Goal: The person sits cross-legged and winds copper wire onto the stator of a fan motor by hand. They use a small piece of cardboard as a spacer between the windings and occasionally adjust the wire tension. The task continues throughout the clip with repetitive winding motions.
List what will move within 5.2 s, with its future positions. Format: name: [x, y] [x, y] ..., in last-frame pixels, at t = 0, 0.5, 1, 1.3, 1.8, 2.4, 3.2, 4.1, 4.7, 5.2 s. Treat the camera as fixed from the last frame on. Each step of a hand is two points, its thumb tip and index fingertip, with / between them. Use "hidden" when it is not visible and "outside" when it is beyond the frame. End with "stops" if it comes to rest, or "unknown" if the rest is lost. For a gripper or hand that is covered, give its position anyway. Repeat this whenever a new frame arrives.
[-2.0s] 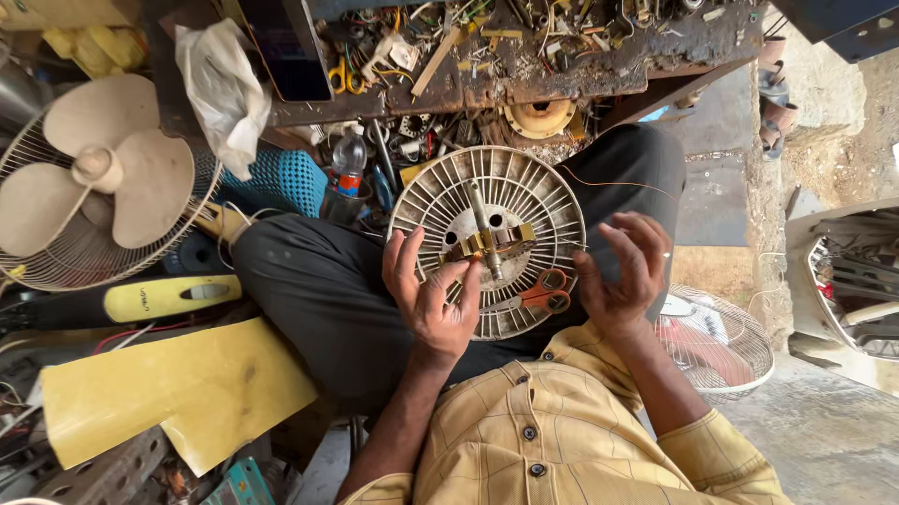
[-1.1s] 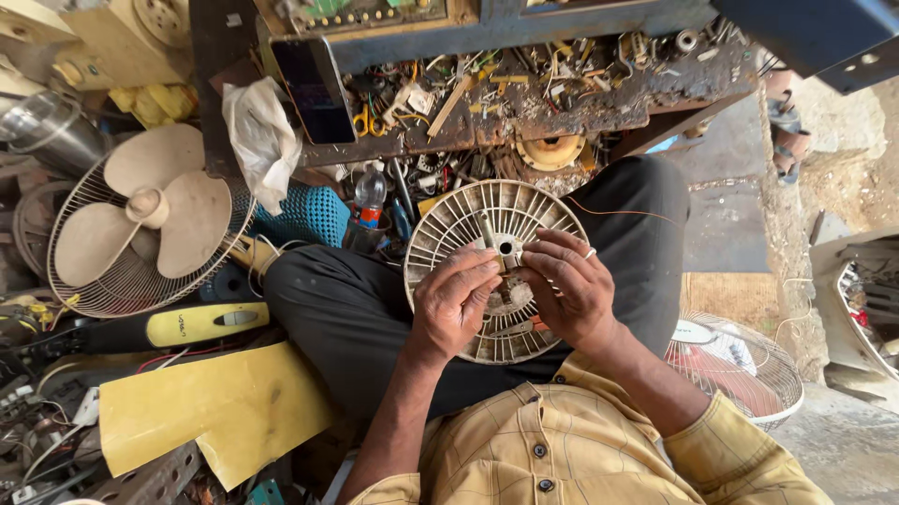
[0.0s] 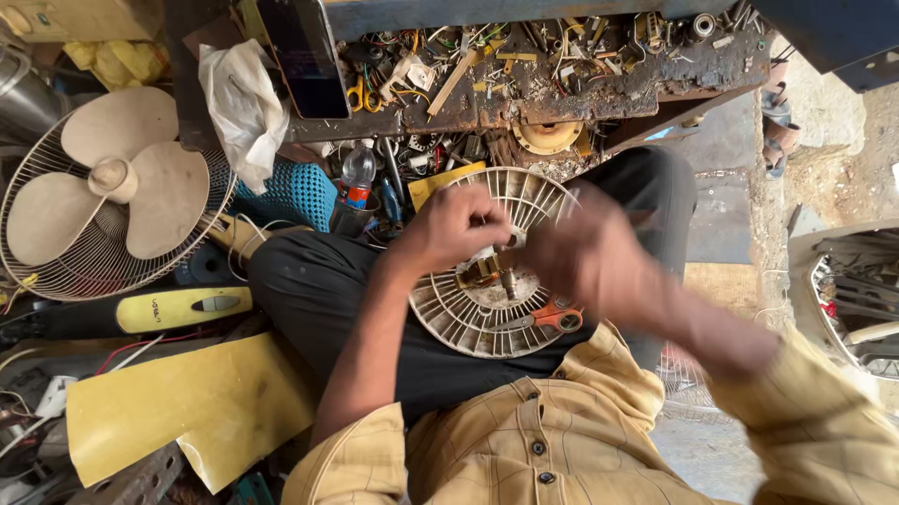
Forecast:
thin copper wire: [632, 212] [650, 205] [667, 198] hidden hidden hidden hidden hidden [651, 181] hidden
left hand: [512, 222]/[498, 223] [512, 226]/[504, 221] [509, 289]/[522, 278] [526, 222]/[503, 217] [507, 263]/[503, 257] [516, 300]/[520, 282] [517, 298]/[514, 284] [513, 212]/[497, 210] [518, 211]/[504, 203] [501, 257]/[497, 249]
right hand: [532, 258]/[526, 253] [529, 177]/[528, 174] [541, 224]/[545, 216] [532, 229]/[535, 226] [527, 210]/[524, 197] [555, 209]/[552, 201] [536, 225]/[532, 217] [524, 216]/[535, 217] [525, 227]/[524, 207] [526, 214]/[523, 205]

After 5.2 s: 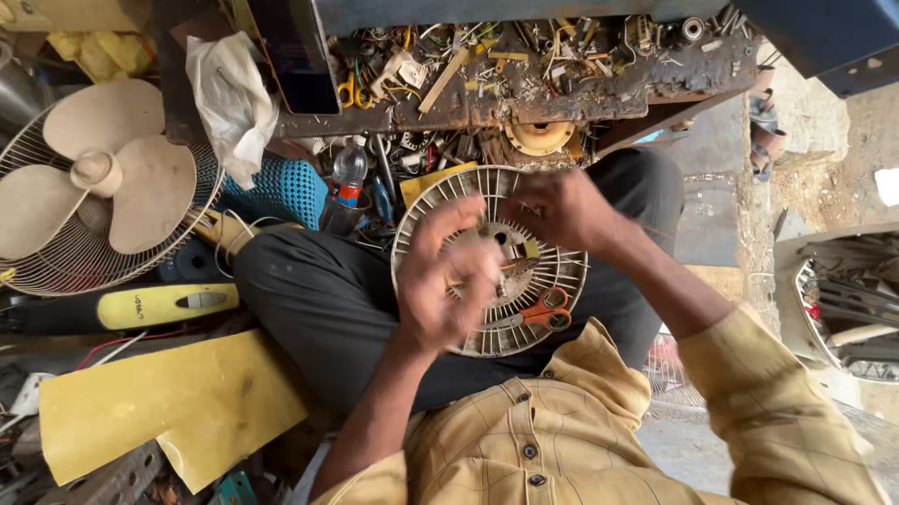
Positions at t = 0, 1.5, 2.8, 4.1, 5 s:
thin copper wire: hidden hidden hidden [659, 209] [649, 190]
left hand: [489, 254]/[485, 245] [520, 210]/[503, 204] [512, 218]/[497, 212] [514, 281]/[514, 263] [490, 280]/[485, 266]
right hand: [515, 212]/[513, 203] [535, 165]/[540, 162] [516, 188]/[517, 181] [546, 186]/[556, 175] [523, 259]/[509, 254]

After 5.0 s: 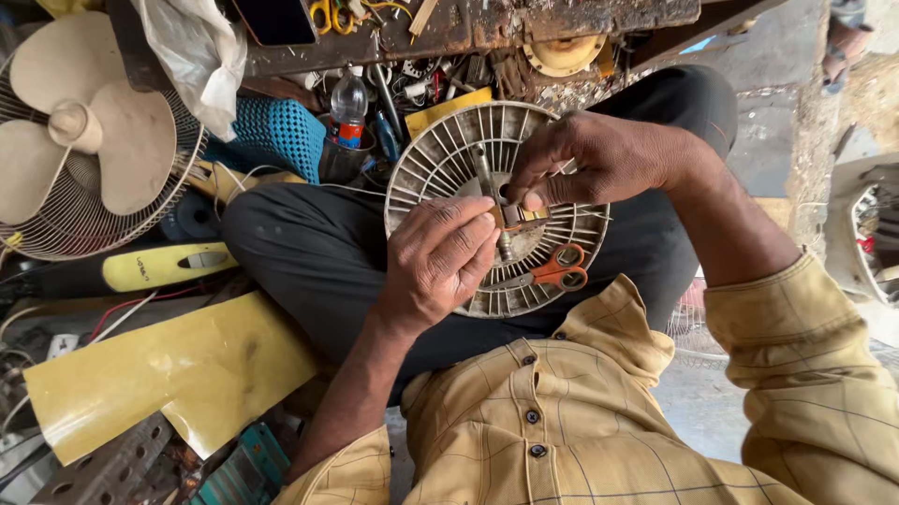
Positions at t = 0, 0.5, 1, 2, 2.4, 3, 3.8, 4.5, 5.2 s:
thin copper wire: [695, 122] hidden hidden hidden [657, 153] [658, 172] [668, 159] [677, 146] [681, 144]
left hand: [497, 236]/[489, 222] [508, 170]/[497, 166] [507, 177]/[493, 170] [513, 239]/[513, 218] [519, 167]/[504, 162] [510, 172]/[498, 168] [515, 253]/[511, 241] [500, 242]/[504, 240] [486, 181]/[481, 178]
right hand: [535, 211]/[519, 205] [517, 201]/[531, 203] [528, 120]/[534, 109] [558, 215]/[549, 206] [537, 233]/[547, 225] [527, 227]/[540, 226] [561, 216]/[549, 203] [526, 174]/[530, 162] [523, 130]/[531, 120]

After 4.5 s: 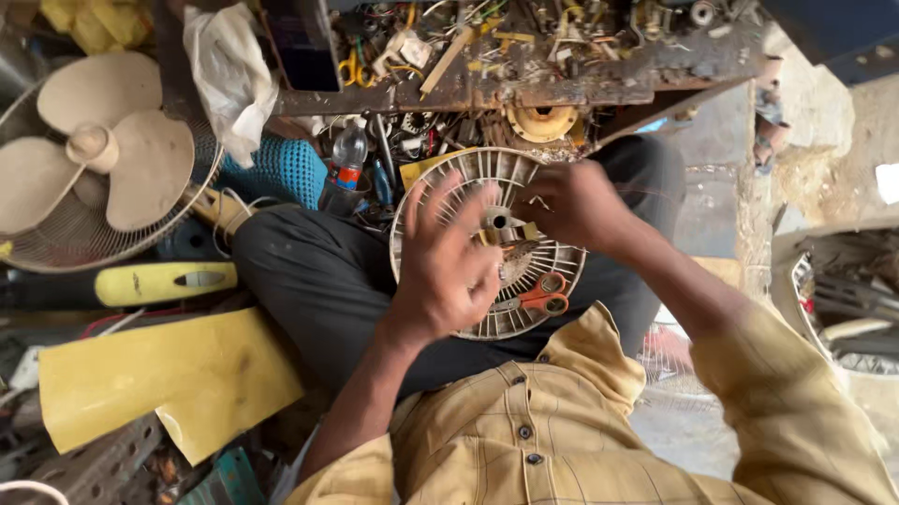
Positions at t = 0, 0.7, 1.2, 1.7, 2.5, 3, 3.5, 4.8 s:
left hand: [495, 266]/[499, 263] [486, 211]/[481, 209] [501, 266]/[500, 266] [508, 269]/[508, 251] [487, 230]/[481, 228] [503, 268]/[501, 264] [496, 254]/[502, 238] [511, 268]/[506, 246]
right hand: [517, 211]/[521, 201] [514, 175]/[521, 167] [528, 217]/[527, 204] [544, 238]/[567, 233] [526, 179]/[529, 171] [548, 203]/[544, 194] [552, 274]/[539, 274] [543, 216]/[552, 216]

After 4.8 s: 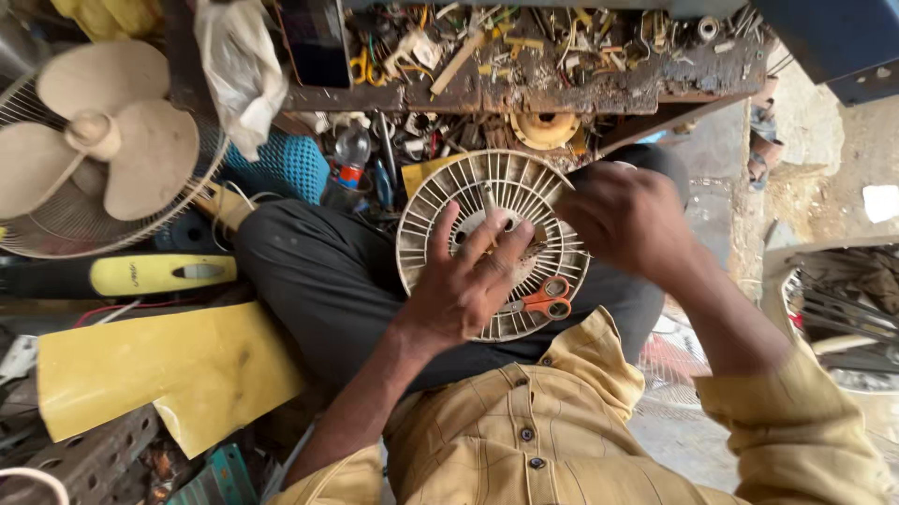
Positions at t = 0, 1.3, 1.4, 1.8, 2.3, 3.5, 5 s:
thin copper wire: hidden [626, 260] [627, 256] [631, 239] [635, 221] hidden [654, 202]
left hand: [519, 271]/[514, 249] [487, 205]/[491, 199] [493, 254]/[492, 214] [502, 271]/[513, 244] [525, 244]/[532, 233] [503, 209]/[496, 194] [508, 202]/[493, 201]
right hand: [551, 221]/[559, 221] [533, 290]/[545, 296] [537, 303]/[535, 294] [521, 192]/[521, 186] [507, 206]/[508, 191] [514, 166]/[520, 162] [523, 176]/[529, 175]

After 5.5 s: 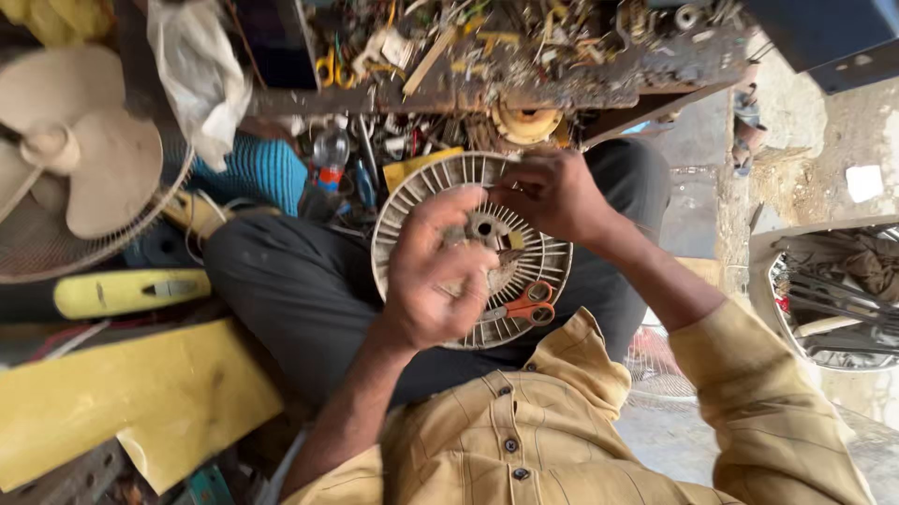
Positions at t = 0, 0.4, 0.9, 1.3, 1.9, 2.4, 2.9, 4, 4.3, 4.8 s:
thin copper wire: [624, 208] [617, 215] [609, 224] hidden hidden hidden hidden hidden hidden hidden
left hand: [482, 261]/[480, 257] [481, 231]/[485, 221] [489, 217]/[487, 200] [500, 202]/[492, 197] [495, 195]/[483, 196] [483, 261]/[490, 251] [491, 205]/[480, 206] [495, 277]/[487, 248] [489, 212]/[481, 209] [496, 186]/[486, 181]
right hand: [505, 188]/[508, 182] [516, 309]/[516, 302] [517, 280]/[526, 279] [505, 172]/[508, 166] [525, 130]/[533, 125] [542, 290]/[534, 281] [501, 166]/[502, 158] [509, 205]/[509, 195] [505, 270]/[503, 259] [504, 167]/[511, 166]

